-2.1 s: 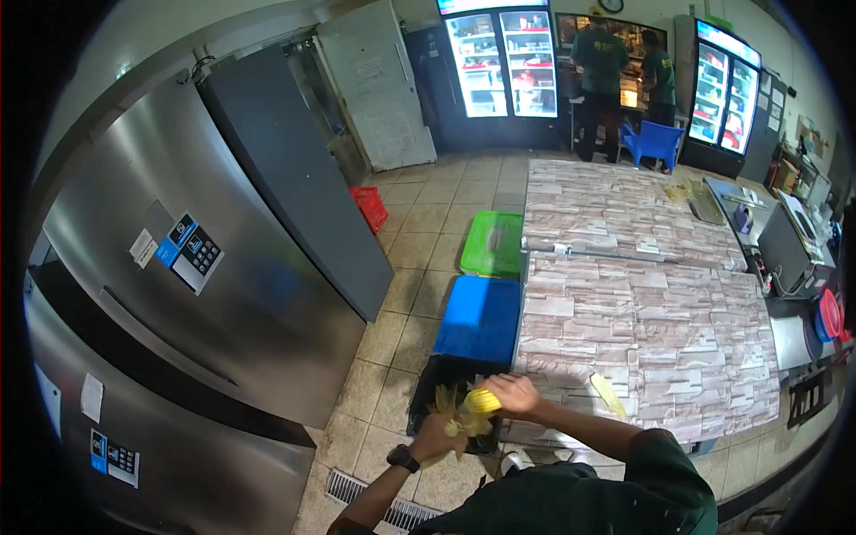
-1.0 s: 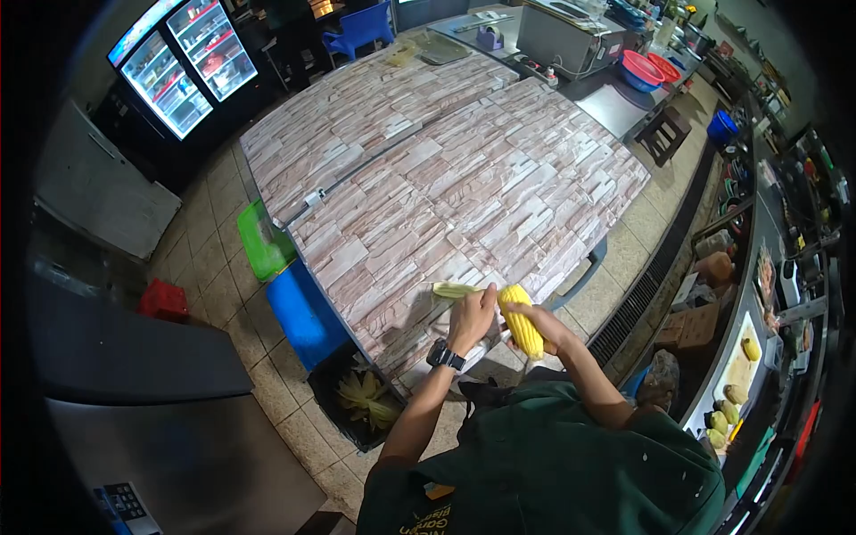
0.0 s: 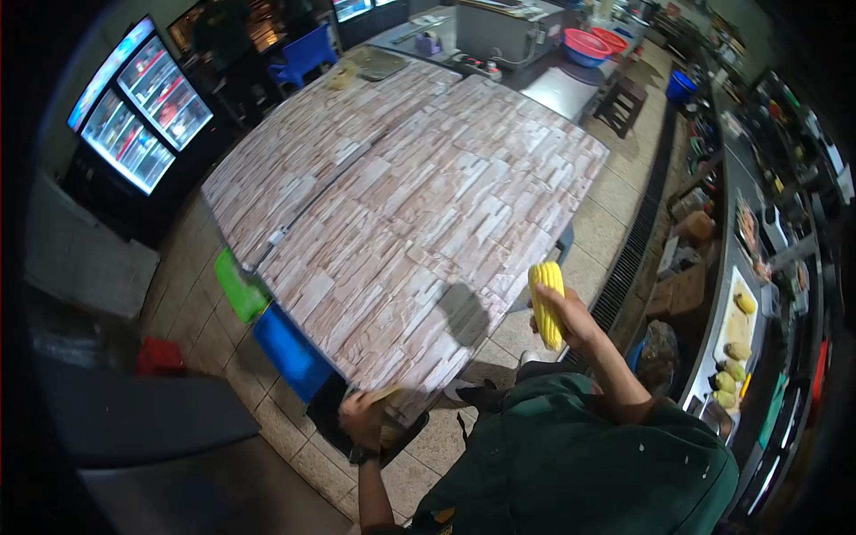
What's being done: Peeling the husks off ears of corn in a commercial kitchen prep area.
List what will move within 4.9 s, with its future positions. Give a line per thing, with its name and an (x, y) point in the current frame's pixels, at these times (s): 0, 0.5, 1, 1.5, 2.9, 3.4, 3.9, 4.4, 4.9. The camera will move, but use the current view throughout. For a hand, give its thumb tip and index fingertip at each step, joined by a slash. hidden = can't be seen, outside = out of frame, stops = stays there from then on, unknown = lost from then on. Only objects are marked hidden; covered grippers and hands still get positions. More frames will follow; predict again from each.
yellow ear of corn: (547, 305) (601, 281) (686, 320) (741, 314) stops
ear of corn with pale husk: (737, 350) (737, 350) (737, 350) (737, 350) (715, 340) (670, 369) (584, 380) (549, 411) (575, 397)
left hand: (373, 403)/(368, 399) (372, 401)/(361, 394) (556, 305)/(556, 295) (611, 261)/(615, 252) (709, 321)/(705, 314) (661, 345)/(649, 347) (553, 366)/(554, 364) (520, 391)/(526, 400) (562, 374)/(554, 385)
right hand: (537, 287)/(531, 293) (603, 266)/(581, 266) (688, 309)/(683, 317) (727, 317)/(742, 326) (692, 343)/(701, 333) (647, 374)/(665, 356) (584, 398)/(589, 365) (552, 437)/(563, 384) (583, 367)/(571, 355)

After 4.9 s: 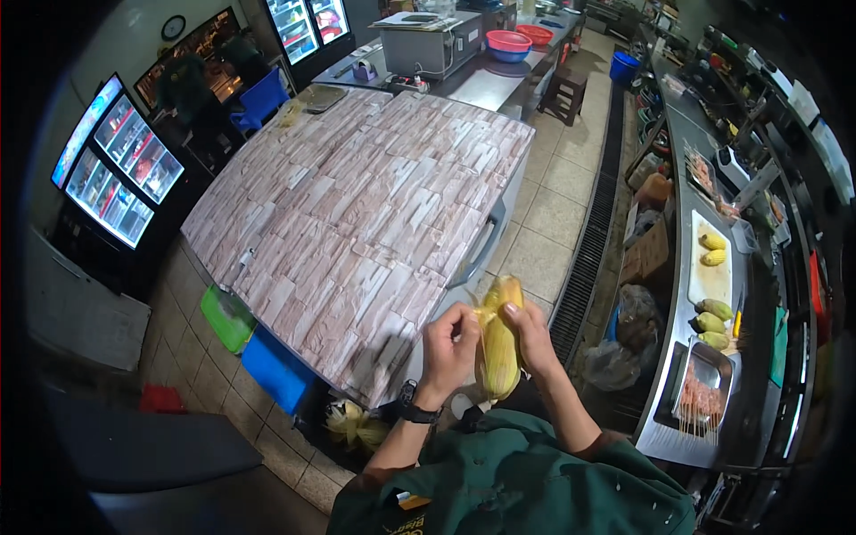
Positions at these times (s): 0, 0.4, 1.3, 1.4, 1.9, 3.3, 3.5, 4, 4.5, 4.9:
ear of corn with pale husk: (500, 341) (499, 347) (492, 346) (497, 342) (530, 317) (513, 221) (508, 211) (515, 191) (509, 209) (502, 224)
left hand: (469, 312)/(470, 328) (491, 325)/(487, 305) (473, 329)/(477, 355) (471, 335)/(475, 361) (491, 376)/(493, 391) (496, 202)/(494, 203) (474, 196)/(482, 203) (459, 221)/(479, 239) (494, 188)/(485, 183) (474, 208)/(474, 207)
right hand: (499, 308)/(491, 303) (509, 301)/(492, 284) (498, 306)/(480, 322) (509, 301)/(492, 317) (534, 286)/(532, 282) (506, 235)/(505, 205) (504, 217)/(503, 200) (520, 168)/(508, 181) (497, 218)/(480, 172) (494, 232)/(474, 179)

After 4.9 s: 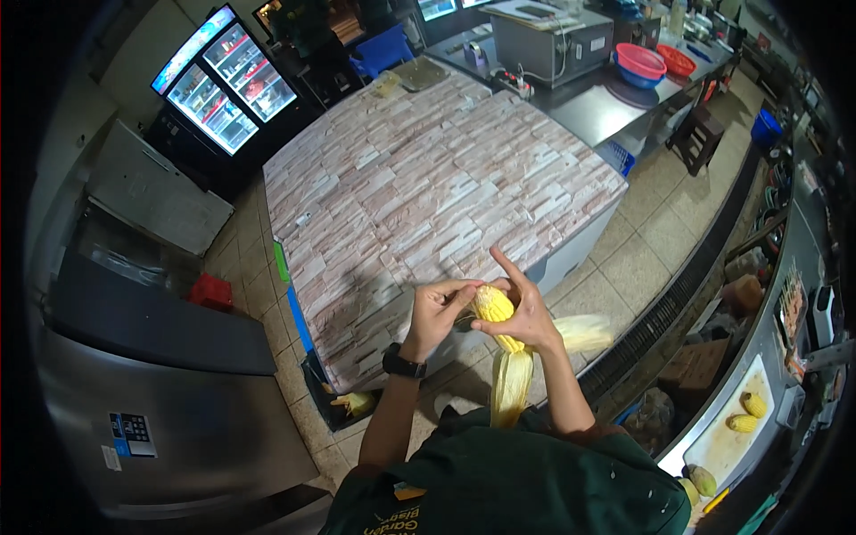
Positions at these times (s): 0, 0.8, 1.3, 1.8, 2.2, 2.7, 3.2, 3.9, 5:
ear of corn with pale husk: (498, 316) (319, 343) (305, 332) (282, 331) (279, 360) (298, 377) (300, 371) (298, 391) (654, 452)
bunch of pale corn husks: hidden hidden hidden hidden hidden hidden (304, 372) (332, 374) hidden
left hand: (474, 289)/(480, 283) (310, 323)/(332, 315) (264, 352)/(272, 362) (313, 390)/(297, 342) (313, 369)/(305, 358) (300, 385)/(297, 378) (294, 372)/(288, 366) (319, 378)/(295, 364) (538, 427)/(542, 420)
right hand: (476, 326)/(495, 251) (323, 347)/(332, 320) (337, 286)/(329, 296) (276, 329)/(284, 319) (265, 357)/(264, 340) (323, 369)/(303, 357) (316, 381)/(314, 368) (303, 389)/(308, 389) (665, 443)/(662, 444)

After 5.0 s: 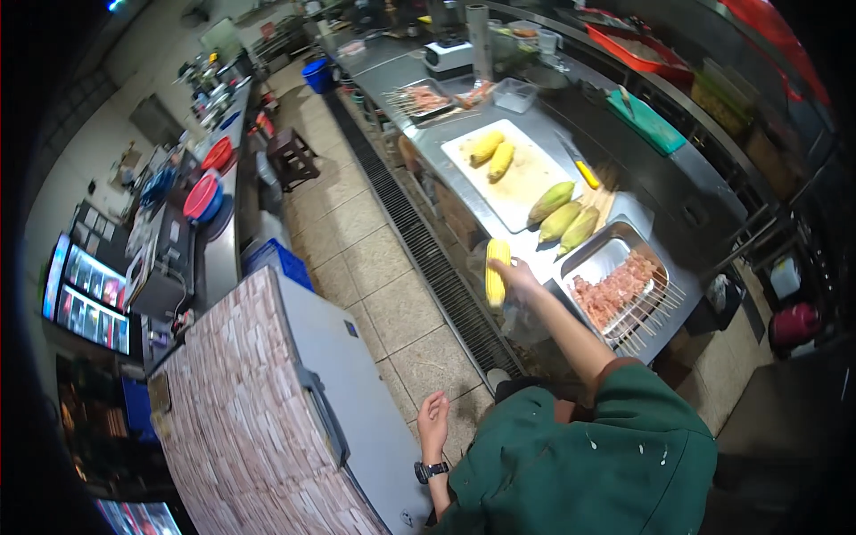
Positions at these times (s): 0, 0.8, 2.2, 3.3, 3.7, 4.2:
ear of corn with pale husk: (498, 272) (526, 179) stops
ear of corn with green husk: (551, 202) (555, 198) (547, 248) outside outside outside
left hand: (444, 399)/(443, 393) (459, 267)/(463, 264) (523, 260)/(525, 252) outside outside outside
right hand: (490, 259)/(500, 260) (541, 210)/(570, 187) (520, 275)/(536, 258) outside outside outside

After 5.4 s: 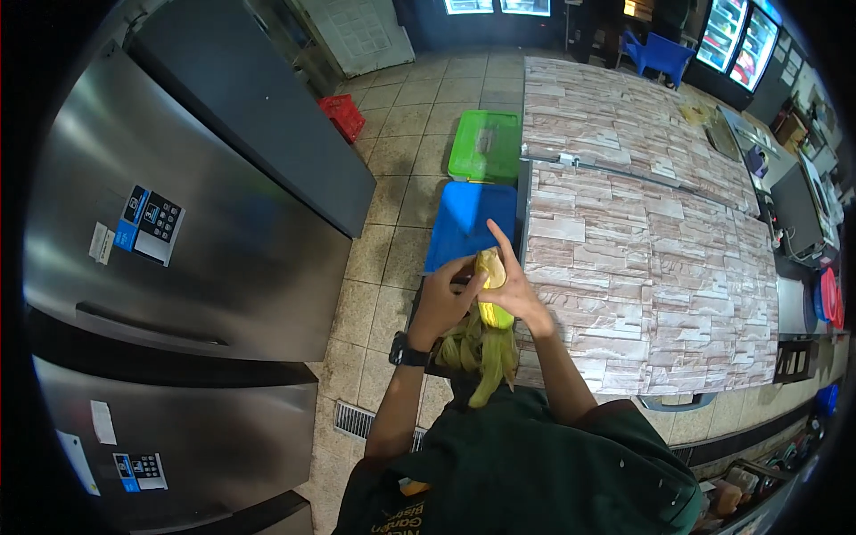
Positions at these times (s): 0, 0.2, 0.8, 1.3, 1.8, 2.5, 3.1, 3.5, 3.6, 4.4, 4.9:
ear of corn with green husk: (492, 289) (482, 286) (448, 273) (479, 244) (478, 252) (484, 275) (486, 263) (501, 248) (496, 254) (479, 272) (501, 276)
left hand: (482, 275)/(477, 265) (467, 264)/(465, 257) (420, 240)/(432, 238) (419, 264)/(427, 279) (447, 267)/(448, 251) (459, 238)/(466, 237) (423, 247)/(430, 259) (415, 280)/(421, 295) (418, 280)/(425, 283) (470, 267)/(471, 253) (464, 283)/(464, 280)
right hand: (476, 287)/(492, 224) (463, 294)/(476, 219) (449, 253)/(458, 236) (527, 211)/(505, 215) (455, 243)/(483, 205) (464, 277)/(488, 229) (508, 241)/(490, 244) (529, 219)/(509, 224) (509, 226)/(499, 225) (457, 286)/(476, 236) (471, 280)/(491, 237)

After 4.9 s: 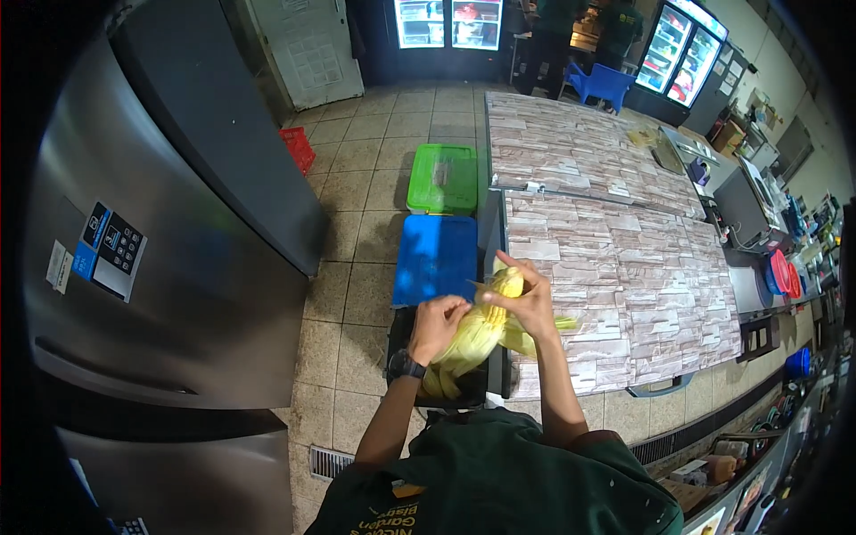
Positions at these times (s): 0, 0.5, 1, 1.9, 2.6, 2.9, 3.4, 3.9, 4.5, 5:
ear of corn with green husk: (503, 293) (482, 305) (471, 313) (523, 296) (579, 356) (630, 386) (671, 489) (647, 534) outside outside
bunch of green corn husks: hidden hidden hidden (437, 333) (461, 356) (461, 356) hidden hidden hidden hidden
left hand: (464, 305)/(462, 303) (475, 336)/(475, 293) (453, 343)/(446, 326) (441, 344)/(435, 306) (478, 387)/(476, 389) (500, 407)/(496, 409) (634, 438)/(639, 433) (678, 460)/(676, 462) (700, 461)/(697, 464) (698, 506)/(694, 508)
right hand: (481, 298)/(495, 257) (463, 308)/(468, 291) (482, 289)/(484, 277) (515, 285)/(519, 275) (582, 351)/(591, 346) (652, 379)/(633, 380) (676, 495)/(667, 497) (649, 534)/outside outside outside

